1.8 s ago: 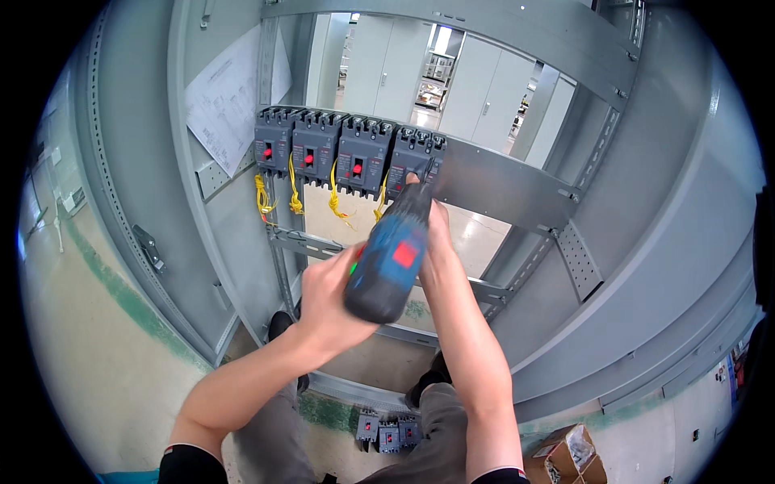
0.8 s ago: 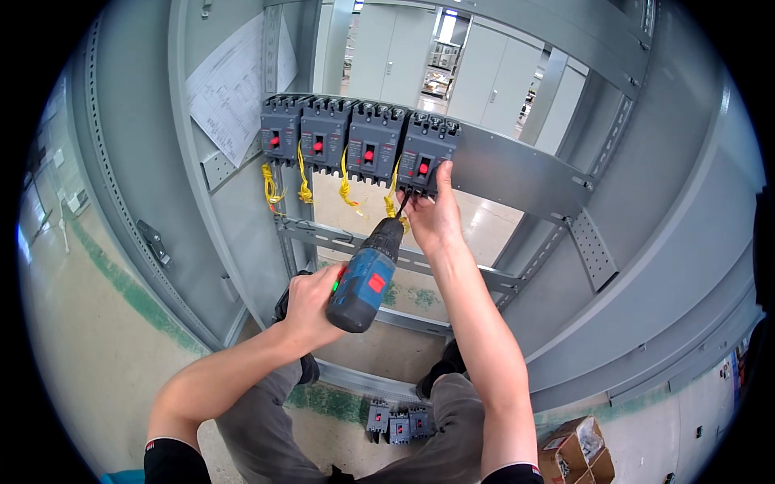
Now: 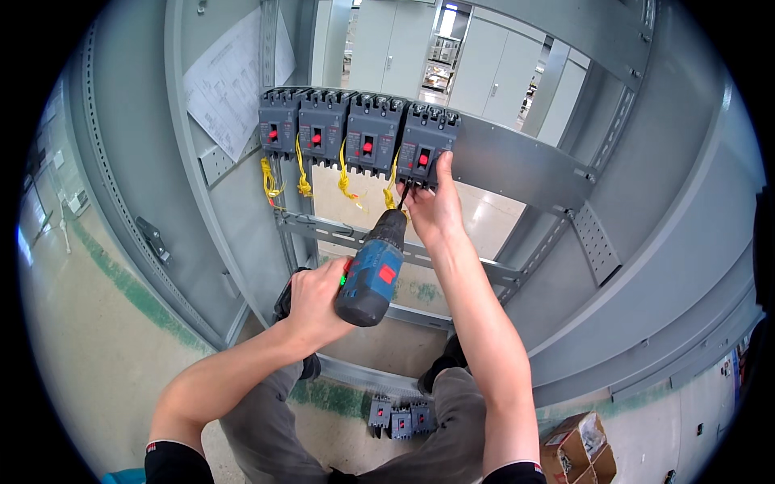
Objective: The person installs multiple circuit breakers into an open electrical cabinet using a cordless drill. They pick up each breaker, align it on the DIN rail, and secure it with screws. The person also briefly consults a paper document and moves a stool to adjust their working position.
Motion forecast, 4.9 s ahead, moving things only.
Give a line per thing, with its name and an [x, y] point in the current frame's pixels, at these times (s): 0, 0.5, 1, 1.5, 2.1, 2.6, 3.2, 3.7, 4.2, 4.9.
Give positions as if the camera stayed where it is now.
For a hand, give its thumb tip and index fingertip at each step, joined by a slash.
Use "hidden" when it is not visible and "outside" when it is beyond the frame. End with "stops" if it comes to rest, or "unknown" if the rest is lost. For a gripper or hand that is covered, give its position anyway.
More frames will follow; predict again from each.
blue and black cordless drill: [372, 273] [385, 274] [384, 262] [391, 219] [428, 210] [276, 288] [237, 339] [249, 317] [265, 301] [272, 302]
left hand: [359, 294]/[358, 261] [373, 295]/[362, 269] [376, 288]/[368, 264] [399, 249]/[392, 228] [420, 243]/[403, 221] [303, 300]/[314, 275] [232, 313]/[230, 305] [249, 304]/[246, 295] [275, 316]/[263, 302] [288, 322]/[270, 309]
right hand: [452, 155]/[420, 157] [451, 154]/[420, 160] [453, 156]/[422, 157] [455, 160]/[416, 164] [460, 159]/[417, 168] [432, 251]/[408, 256] [382, 435]/[374, 442] [365, 432]/[369, 433] [369, 433]/[369, 433] [390, 424]/[374, 430]

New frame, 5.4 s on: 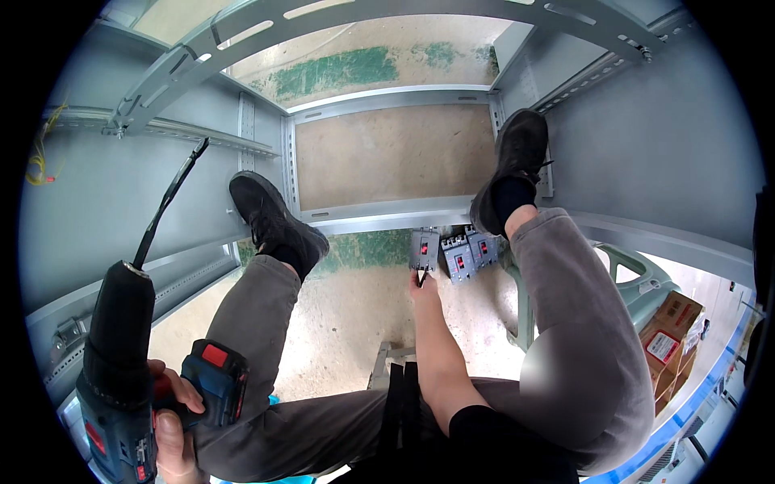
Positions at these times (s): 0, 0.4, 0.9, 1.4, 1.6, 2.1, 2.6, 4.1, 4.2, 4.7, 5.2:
blue and black cordless drill: [127, 387] [133, 387] [170, 390] [159, 395] [154, 404] hidden hidden hidden hidden hidden hidden
gray circuit breaker with red switch: [424, 249] [434, 247] [420, 261] [472, 129] hidden hidden hidden hidden hidden hidden hidden
left hand: [168, 415]/[152, 354] [178, 410]/[164, 349] [215, 403]/[207, 387] [212, 417]/[201, 419] [209, 424]/[200, 427] unknown
right hand: [426, 269]/[422, 264] [437, 269]/[433, 269] [431, 281]/[427, 282] [488, 182]/[467, 192] outside unknown

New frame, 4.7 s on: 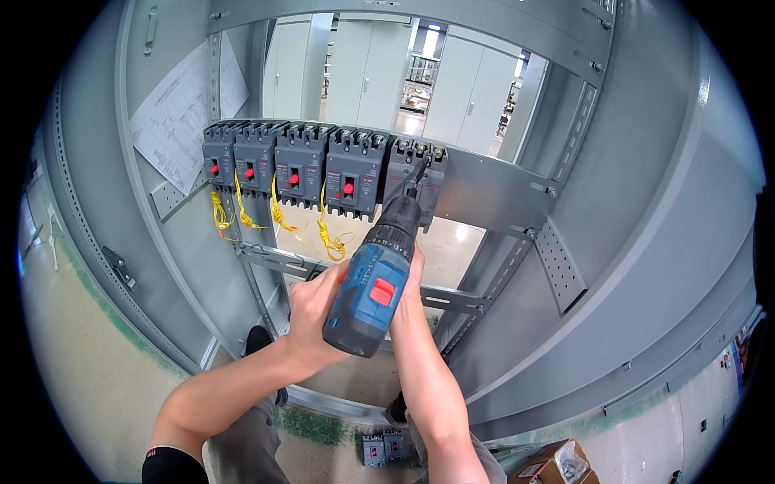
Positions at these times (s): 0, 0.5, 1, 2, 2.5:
blue and black cordless drill: [373, 286] [378, 288] [408, 274] [340, 334] [347, 325]
left hand: [373, 303]/[367, 283] [374, 307]/[365, 277] [402, 311]/[375, 271] [328, 348]/[329, 320] [334, 341]/[333, 310]
right hand: [404, 229]/[394, 226] [407, 232]/[384, 226] [422, 231]/[396, 228] [409, 225]/[402, 235] [412, 226]/[401, 228]

